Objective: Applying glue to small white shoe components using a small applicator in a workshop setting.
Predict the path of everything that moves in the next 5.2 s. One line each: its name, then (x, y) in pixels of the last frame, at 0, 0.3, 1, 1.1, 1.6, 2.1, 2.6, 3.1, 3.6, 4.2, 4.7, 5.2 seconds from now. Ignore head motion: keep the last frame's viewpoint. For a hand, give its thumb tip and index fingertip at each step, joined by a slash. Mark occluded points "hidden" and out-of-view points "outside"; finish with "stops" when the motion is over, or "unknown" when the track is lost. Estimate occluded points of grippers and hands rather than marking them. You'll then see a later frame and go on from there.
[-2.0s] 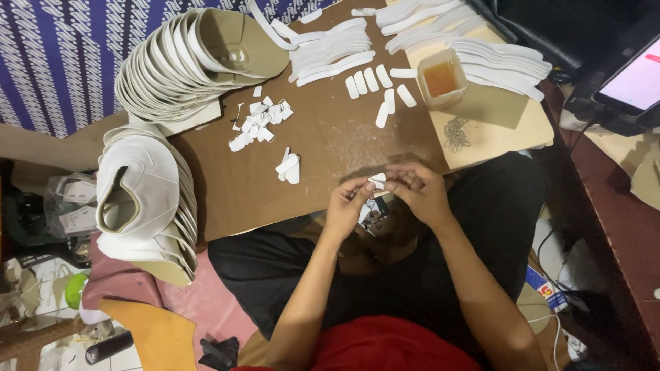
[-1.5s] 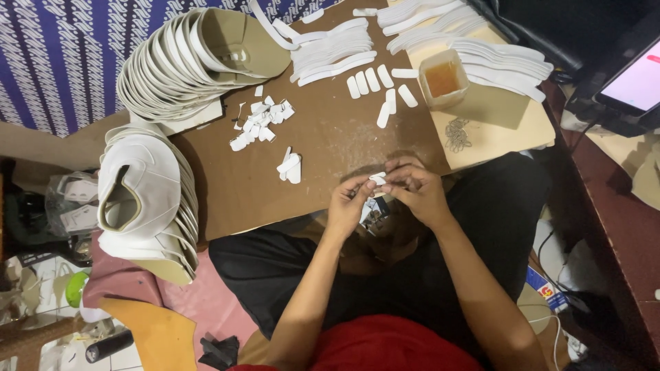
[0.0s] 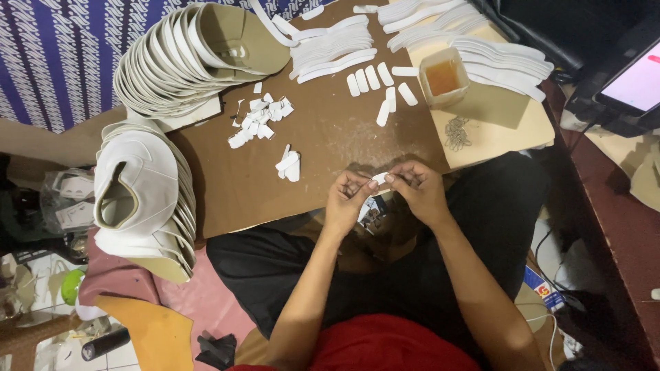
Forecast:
left hand: (374, 185)/(367, 184) (376, 180)/(369, 173) (379, 184)/(373, 176) (379, 184)/(373, 175) (376, 183)/(366, 175) (382, 188)/(372, 174) (368, 182)/(367, 176) (374, 182)/(373, 179) (361, 182)/(364, 167) (370, 187)/(369, 182) stops
right hand: (389, 178)/(393, 175) (379, 185)/(383, 180) (391, 178)/(395, 173) (391, 178)/(396, 172) (392, 179)/(408, 163) (384, 186)/(397, 158) (377, 185)/(381, 168) (376, 185)/(378, 162) (382, 184)/(380, 168) (370, 189)/(370, 178) (370, 185)/(387, 171) (376, 183)/(389, 151)

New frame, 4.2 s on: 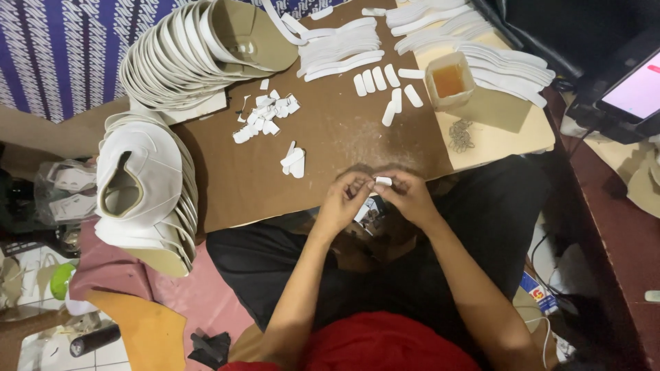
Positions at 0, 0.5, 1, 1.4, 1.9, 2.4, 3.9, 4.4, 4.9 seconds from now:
small white shoe tab: (383, 181) (383, 178) (384, 179) (380, 181) (378, 184) (373, 183) (368, 183) (370, 181) (368, 175)
right hand: (372, 189)/(373, 178) (373, 185)/(390, 171) (378, 184)/(392, 153) (373, 187)/(380, 171) (375, 189)/(386, 165) (377, 189)/(385, 167) (372, 180)/(375, 174) (373, 176)/(376, 175) (379, 171)/(380, 175)

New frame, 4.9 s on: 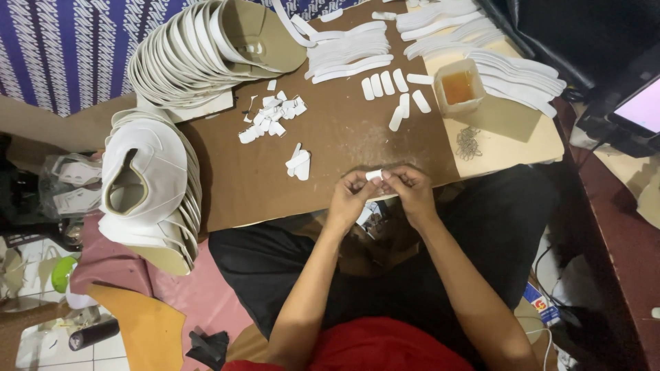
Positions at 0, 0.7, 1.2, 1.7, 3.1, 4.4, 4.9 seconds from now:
small white shoe tab: (373, 175) (368, 183) (328, 142) hidden hidden hidden hidden
small white shoe tab: (367, 89) (367, 89) (367, 89) (367, 89) (420, 155) (426, 151) (419, 152)
left hand: (380, 180)/(377, 179) (367, 177)/(366, 182) (322, 152)/(325, 154) (276, 110)/(266, 116) (416, 158)/(412, 157) (403, 147)/(401, 139) (400, 156)/(401, 142)
right hand: (384, 172)/(385, 176) (379, 188)/(379, 181) (380, 180)/(383, 165) (383, 175)/(384, 164) (424, 154)/(425, 157) (417, 150)/(422, 144) (409, 153)/(417, 146)

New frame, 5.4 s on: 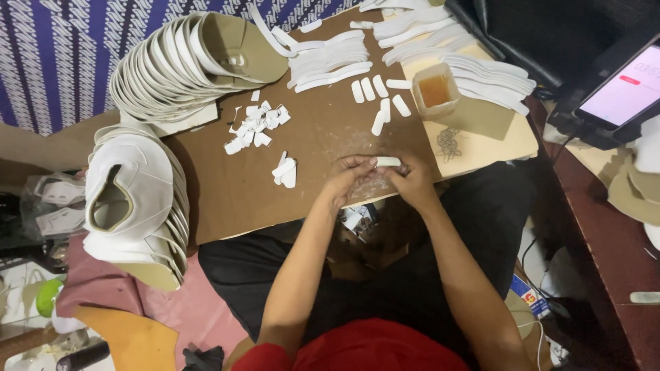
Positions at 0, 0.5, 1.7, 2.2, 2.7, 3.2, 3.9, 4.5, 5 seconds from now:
small white shoe tab: (387, 162) (382, 168) (370, 169) (366, 171) (368, 174) (369, 174) (367, 174) (364, 174) (359, 174)
left hand: (377, 162)/(375, 161) (371, 166)/(369, 168) (372, 176)/(366, 168) (368, 176)/(361, 171) (368, 176)/(362, 173) (363, 174)/(356, 164) (368, 185)/(361, 166) (364, 181)/(358, 169) (364, 180)/(361, 176)
right hand: (375, 171)/(383, 158) (368, 176)/(377, 160) (371, 175)/(376, 162) (372, 176)/(375, 167) (371, 176)/(372, 165) (376, 174)/(375, 170) (374, 175)/(373, 172) stops

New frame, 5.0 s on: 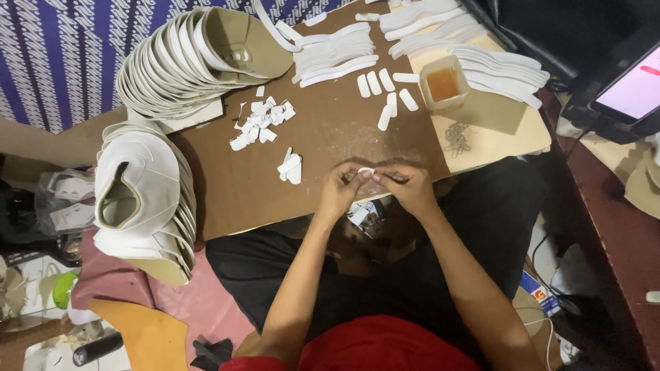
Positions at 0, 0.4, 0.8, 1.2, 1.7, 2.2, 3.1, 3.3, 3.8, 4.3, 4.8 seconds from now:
right hand: (375, 178)/(376, 172) (375, 182)/(377, 174) (374, 188)/(375, 181) (377, 175)/(375, 171) (377, 178)/(381, 162) (376, 179)/(381, 168) (375, 180)/(381, 160) (372, 182)/(379, 161) (372, 186)/(378, 171) (376, 176)/(380, 162) (381, 170)/(392, 160)

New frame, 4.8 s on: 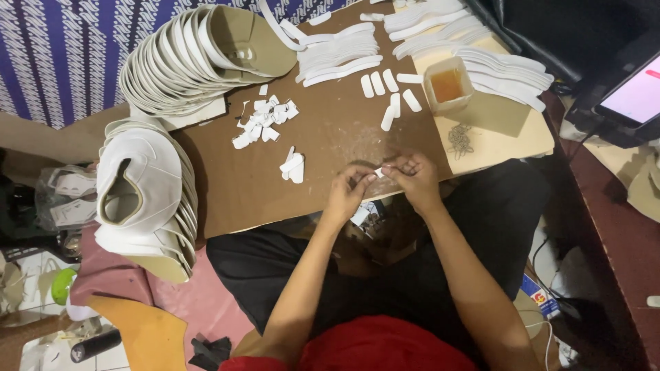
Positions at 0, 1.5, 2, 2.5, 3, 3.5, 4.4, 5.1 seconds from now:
left hand: (374, 176)/(375, 174) (373, 177)/(374, 176) (369, 172)/(370, 172) (366, 169)/(366, 163) (364, 169)/(370, 170) (372, 172)/(369, 171) (375, 174)/(371, 175) (267, 127)/(269, 128)
right hand: (383, 170)/(394, 160) (376, 180)/(382, 162) (375, 179)/(389, 164) (379, 170)/(391, 155) (381, 168)/(389, 156) (379, 172)/(383, 160) (377, 171)/(382, 164) (373, 173)/(374, 163)

